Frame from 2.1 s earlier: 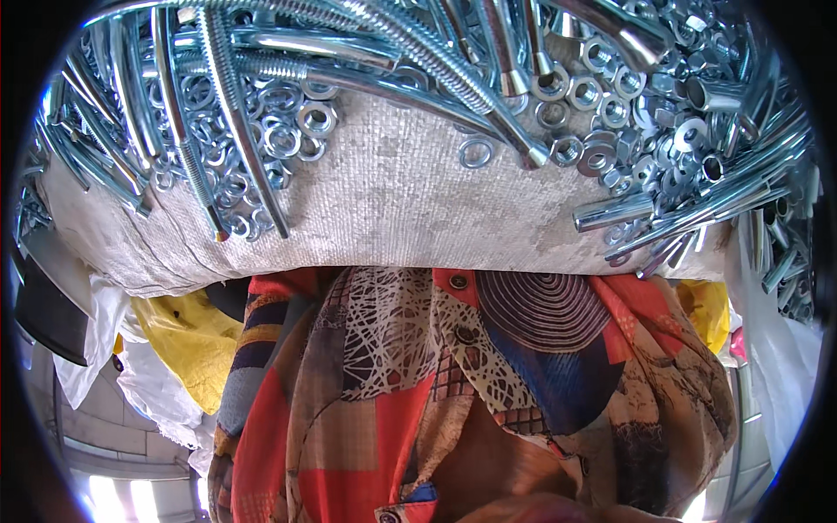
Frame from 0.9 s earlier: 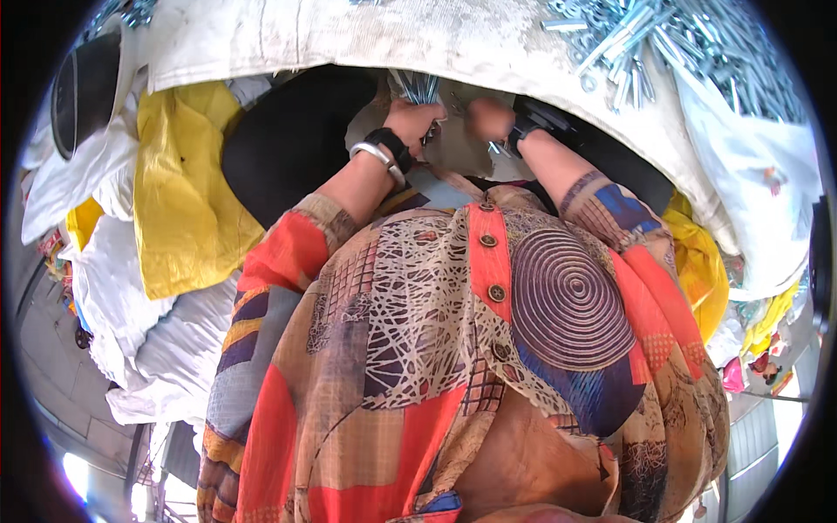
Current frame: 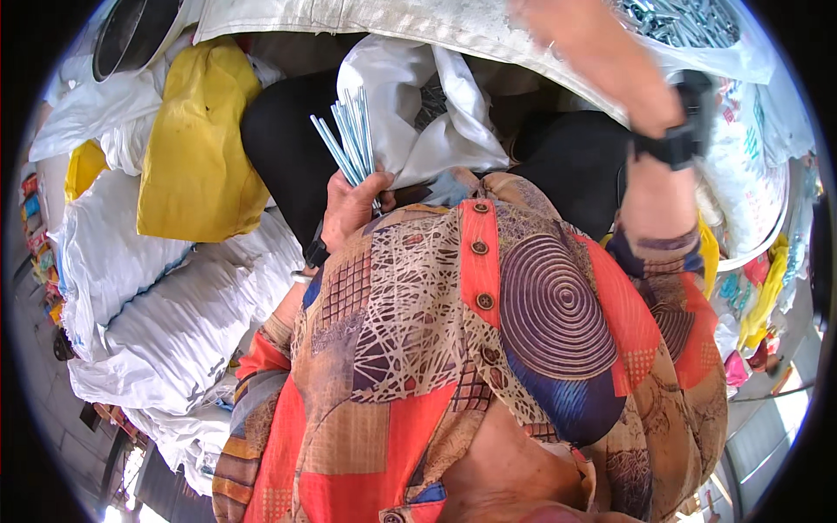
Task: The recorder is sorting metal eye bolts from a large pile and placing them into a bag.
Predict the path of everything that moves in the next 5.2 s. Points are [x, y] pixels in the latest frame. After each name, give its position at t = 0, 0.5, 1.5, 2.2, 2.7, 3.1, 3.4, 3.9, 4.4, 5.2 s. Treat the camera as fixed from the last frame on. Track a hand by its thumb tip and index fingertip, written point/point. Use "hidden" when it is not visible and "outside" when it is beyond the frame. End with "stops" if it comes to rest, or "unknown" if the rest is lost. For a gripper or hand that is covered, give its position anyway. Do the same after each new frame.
bunch of long silver bolts: [351, 144] [356, 142] [324, 129] [278, 89] [263, 78] [277, 65] [297, 50] [295, 45] [298, 57] [395, 96]
white woven sack: [418, 111] [426, 113] [424, 116] [475, 116] [470, 118] [478, 115] [478, 115] [478, 115] [472, 110] [480, 113]
left hand: [389, 176]/[383, 172] [396, 180]/[388, 177] [354, 163]/[347, 159] [314, 119]/[309, 120] [302, 100]/[298, 106] [313, 92]/[310, 98] [329, 80]/[323, 82] [327, 71]/[322, 74] [325, 76]/[320, 91] [413, 127]/[404, 139]
right hand: [536, 31]/[517, 10] [457, 106]/[473, 69] [434, 173]/[432, 161] [535, 105]/[524, 89] [499, 140]/[490, 140] [563, 136]/[549, 129] [572, 129]/[558, 124] [580, 132]/[567, 128] [536, 141]/[540, 129] [550, 132]/[555, 112]

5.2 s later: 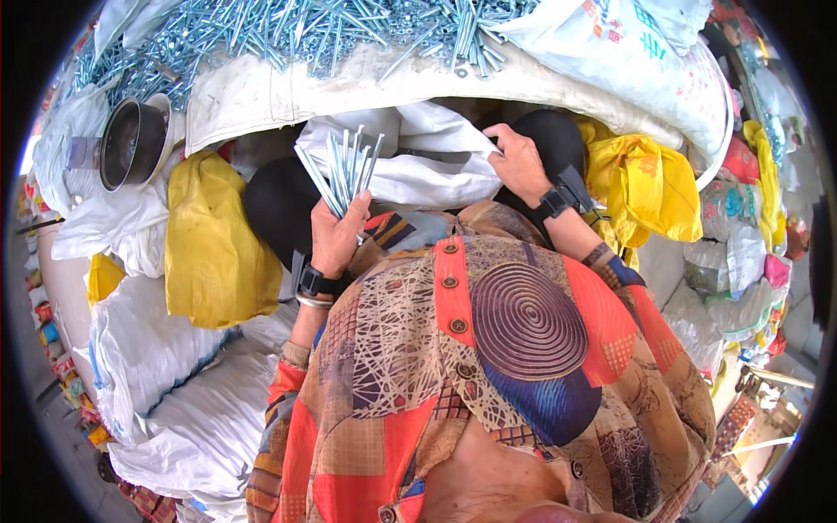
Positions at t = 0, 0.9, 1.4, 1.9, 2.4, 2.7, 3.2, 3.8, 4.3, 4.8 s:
bunch of long silver bolts: [343, 173] [340, 173] [382, 127] [387, 140] [382, 144] [366, 148] [358, 158] [363, 153] [360, 150] [358, 146]
single long silver bolt: hidden [489, 60] [474, 83] [424, 114] [416, 122] [393, 125] [383, 142] [394, 135] [391, 128] [392, 120]
left hand: [366, 193]/[364, 206] [374, 194]/[369, 203] [417, 145]/[416, 152] [417, 153]/[421, 149] [408, 164]/[411, 161] [393, 167]/[396, 167] [383, 180]/[385, 180] [394, 175]/[395, 178] [389, 169]/[390, 174] [388, 162]/[392, 165]
right hand: [489, 151]/[485, 132] [491, 76]/[489, 69] [477, 88]/[466, 92] [422, 141]/[418, 148] [413, 144]/[414, 148] [425, 72]/[423, 68] [416, 12]/[412, 9] [460, 27]/[455, 23] [442, 38]/[439, 37] [437, 45]/[433, 37]

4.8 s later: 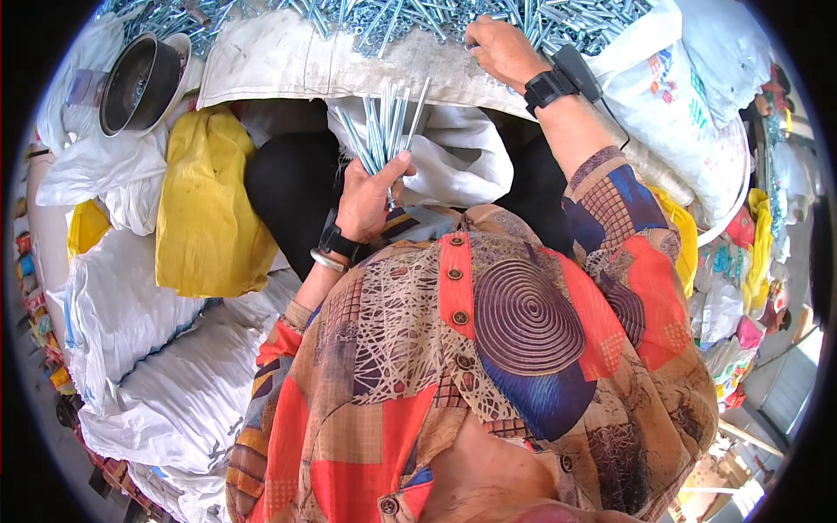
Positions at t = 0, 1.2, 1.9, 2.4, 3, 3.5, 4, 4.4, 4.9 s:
bunch of long silver bolts: [378, 133] [368, 135] [368, 135] [362, 133] [360, 132] [365, 133] stops
single long silver bolt: [417, 115] [405, 117] [406, 115] [401, 114] [399, 111] [405, 114] [408, 113] stops
right hand: [474, 49]/[472, 40] [454, 46]/[448, 41] [472, 43]/[468, 36] [474, 44]/[469, 36] [468, 52]/[461, 45] [444, 50]/[443, 44] [446, 55]/[445, 49] stops

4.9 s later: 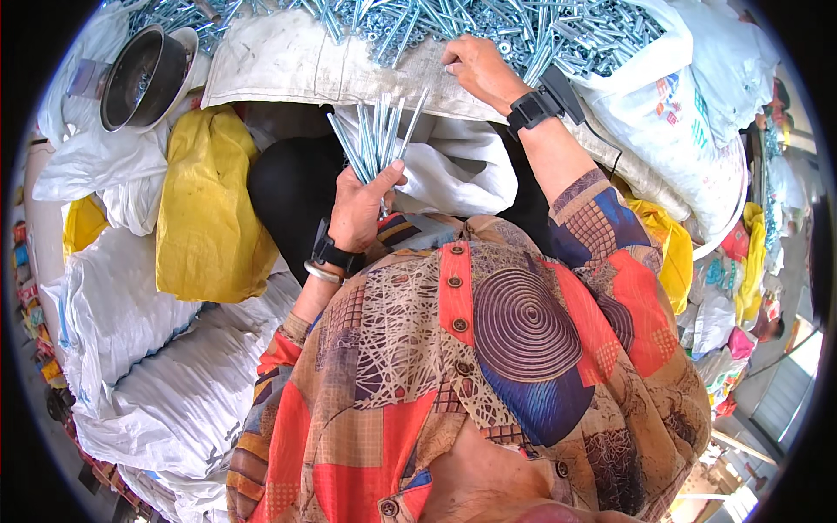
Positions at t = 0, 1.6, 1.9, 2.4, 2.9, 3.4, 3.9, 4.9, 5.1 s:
bunch of long silver bolts: [370, 140] [373, 135] [369, 135] [377, 130] [376, 132] [368, 115] [357, 28] [400, 7] [402, 8]
single long silver bolt: [413, 123] [419, 121] [414, 121] [427, 114] [425, 116] [426, 99] [430, 45] [441, 52] [440, 52]
left hand: [398, 163]/[396, 168] [402, 159]/[400, 162] [400, 159]/[399, 163] [405, 153]/[406, 158] [404, 155]/[405, 161] [398, 137]/[394, 142] [404, 58]/[395, 59] [451, 31]/[442, 21] [451, 32]/[437, 22]
right hand: [451, 65]/[447, 60] [442, 94]/[439, 81] [439, 112]/[428, 92] [473, 50]/[472, 51] [447, 81]/[436, 73] [413, 114]/[410, 118] [430, 59]/[435, 49] [464, 45]/[471, 18] [474, 35]/[465, 21]

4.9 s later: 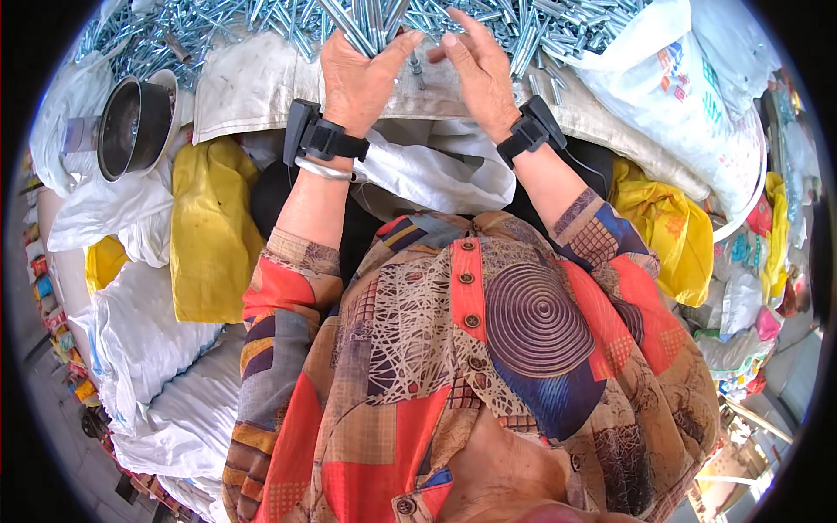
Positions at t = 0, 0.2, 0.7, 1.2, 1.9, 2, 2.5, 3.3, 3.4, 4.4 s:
bunch of long silver bolts: [368, 24] [369, 24] [371, 28] [367, 32] [379, 33] [378, 34] [375, 36] [368, 40] [366, 40] [390, 151]
left hand: [418, 37]/[409, 28] [418, 37]/[404, 30] [418, 36]/[406, 33] [409, 39]/[391, 41] [411, 45]/[398, 42] [415, 40]/[405, 39] [416, 41]/[406, 42] [387, 41]/[359, 42] [384, 39]/[357, 41] [410, 183]/[397, 173]
right hand: [436, 47]/[438, 20] [443, 36]/[436, 24] [410, 70]/[417, 50] [404, 72]/[422, 61] [430, 47]/[418, 50] [424, 48]/[414, 57] [428, 48]/[415, 62] [403, 68]/[423, 61] [402, 66]/[420, 60] [439, 150]/[444, 146]

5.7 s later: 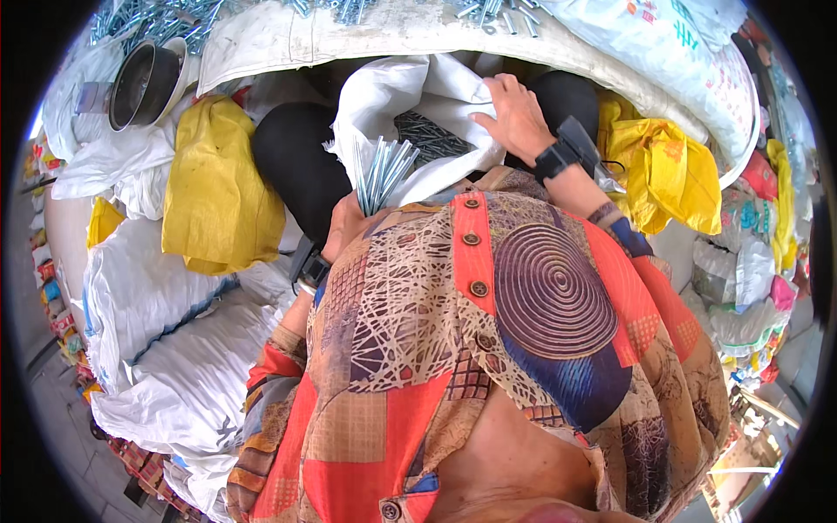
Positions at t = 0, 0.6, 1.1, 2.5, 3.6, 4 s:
bunch of long silver bolts: [379, 175] [376, 167] [380, 110] [353, 96] [348, 100] [357, 102]
single long silver bolt: hidden hidden [416, 107] [413, 86] [405, 91] [412, 95]
left hand: [393, 209]/[386, 197] [390, 201]/[380, 192] [397, 141]/[390, 141] [386, 111]/[383, 124] [381, 110]/[385, 122] [388, 116]/[388, 132]
right hand: [475, 115]/[482, 86] [520, 104]/[505, 89] [441, 101]/[438, 84] [439, 44]/[432, 48] [452, 19]/[447, 18] [387, 20]/[379, 13]

